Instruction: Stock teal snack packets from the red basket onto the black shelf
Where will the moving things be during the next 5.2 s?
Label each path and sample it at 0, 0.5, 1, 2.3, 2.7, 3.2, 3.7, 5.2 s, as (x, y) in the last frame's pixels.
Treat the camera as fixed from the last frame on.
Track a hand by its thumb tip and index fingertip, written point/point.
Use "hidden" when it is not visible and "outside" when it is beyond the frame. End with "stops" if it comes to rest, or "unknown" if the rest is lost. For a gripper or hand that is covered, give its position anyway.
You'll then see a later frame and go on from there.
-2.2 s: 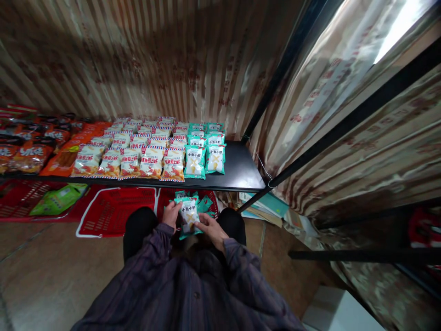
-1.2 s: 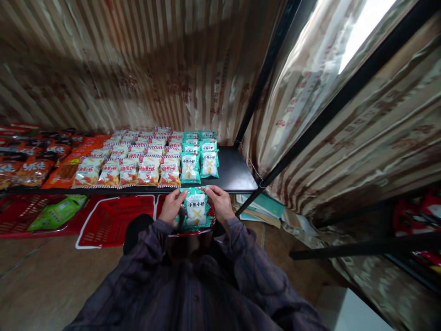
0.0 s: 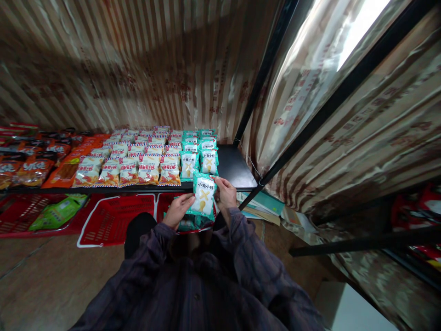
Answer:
teal snack packet: (203, 196) (203, 197) (193, 187) (190, 195) (194, 190) (201, 192) (207, 193) (201, 199)
left hand: (197, 198)/(198, 196) (196, 200)/(193, 201) (184, 190)/(184, 192) (187, 173)/(184, 171) (185, 174)/(178, 174) (183, 174)/(181, 175) (188, 177)/(187, 174) (191, 180)/(189, 180)
right hand: (215, 177)/(216, 181) (214, 177)/(214, 180) (212, 177)/(209, 178) (203, 203)/(205, 196) (212, 202)/(214, 203) (218, 207)/(217, 207) (214, 218)/(208, 219) (220, 207)/(220, 209)

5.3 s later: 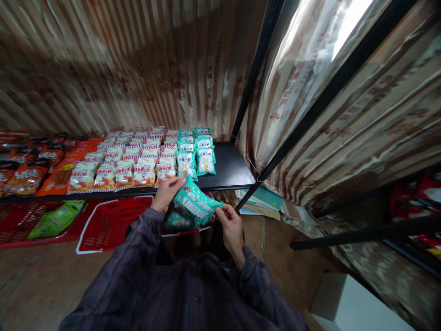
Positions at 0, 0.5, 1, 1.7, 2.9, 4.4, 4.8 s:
teal snack packet: (197, 201) (198, 203) (200, 205) (198, 202) (207, 204) (220, 199) (217, 198)
left hand: (188, 181)/(186, 181) (187, 181)/(185, 184) (188, 182)/(186, 186) (188, 180)/(189, 185) (196, 185)/(193, 186) (213, 181)/(212, 182) (211, 181)/(207, 182)
right hand: (217, 208)/(217, 210) (219, 209)/(220, 211) (223, 209)/(224, 209) (220, 214)/(208, 202) (211, 216)/(215, 200) (228, 209)/(227, 204) (225, 206)/(224, 202)

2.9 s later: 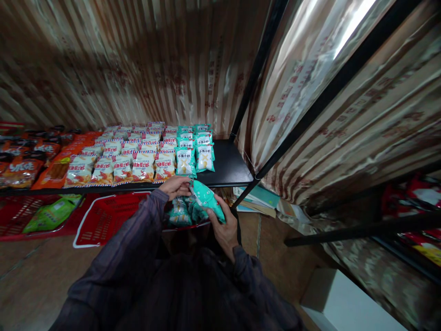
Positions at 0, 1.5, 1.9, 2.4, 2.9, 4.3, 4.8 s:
teal snack packet: (206, 200) (220, 195) (216, 193) (217, 192) (212, 165) (212, 164) (209, 161)
left hand: (195, 181)/(192, 182) (212, 177)/(210, 179) (210, 178)/(206, 179) (212, 183)/(207, 181) (205, 161)/(199, 154) (206, 175)/(203, 164) (206, 174)/(200, 162)
right hand: (210, 211)/(214, 197) (226, 205)/(225, 201) (223, 203)/(222, 199) (223, 201)/(223, 197) (218, 175)/(217, 171) (213, 172)/(221, 160) (208, 168)/(218, 155)

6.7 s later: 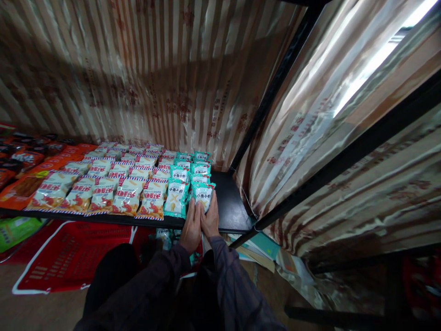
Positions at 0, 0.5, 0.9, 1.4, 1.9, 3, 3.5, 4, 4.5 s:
left hand: (197, 219)/(198, 202) (187, 216)/(189, 201) (184, 213)/(183, 199) unknown
right hand: (202, 204)/(214, 192) (197, 205)/(204, 191) (195, 204)/(201, 190) (194, 203)/(200, 189) (194, 203)/(200, 190) (193, 214)/(201, 198) (194, 214)/(199, 199) (180, 220)/(181, 205) (174, 217)/(173, 203)

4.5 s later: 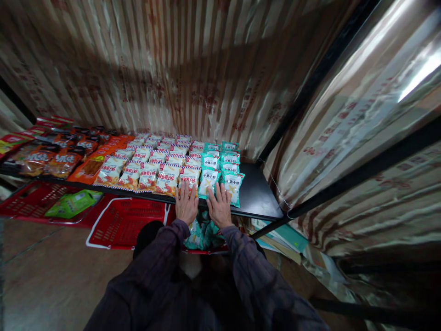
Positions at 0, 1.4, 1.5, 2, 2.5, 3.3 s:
left hand: (197, 198)/(196, 185) (176, 186)/(173, 175) stops
right hand: (209, 201)/(208, 189) (220, 197)/(222, 185) (221, 197)/(223, 185) (190, 195)/(187, 182) (185, 191)/(184, 178) (187, 207)/(185, 193)

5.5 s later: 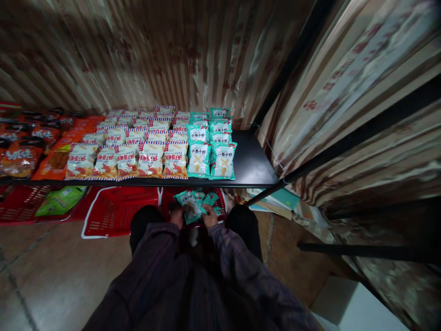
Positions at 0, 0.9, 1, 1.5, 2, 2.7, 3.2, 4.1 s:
teal snack packet: (192, 209) (201, 217) (201, 216) (208, 214) (205, 209) (207, 194) (208, 187) (214, 202)
left hand: (190, 205)/(188, 204) (196, 215)/(192, 205) (196, 217)/(193, 205) (200, 213)/(196, 201) (190, 183)/(189, 183) (185, 161)/(185, 164) (206, 188)/(201, 187) (212, 202)/(207, 194)
right hand: (200, 212)/(198, 205) (211, 197)/(208, 197) (212, 196)/(210, 198) (217, 190)/(217, 198) (216, 199)/(212, 192) (218, 213)/(218, 211) (219, 210)/(218, 205) (234, 184)/(231, 182)

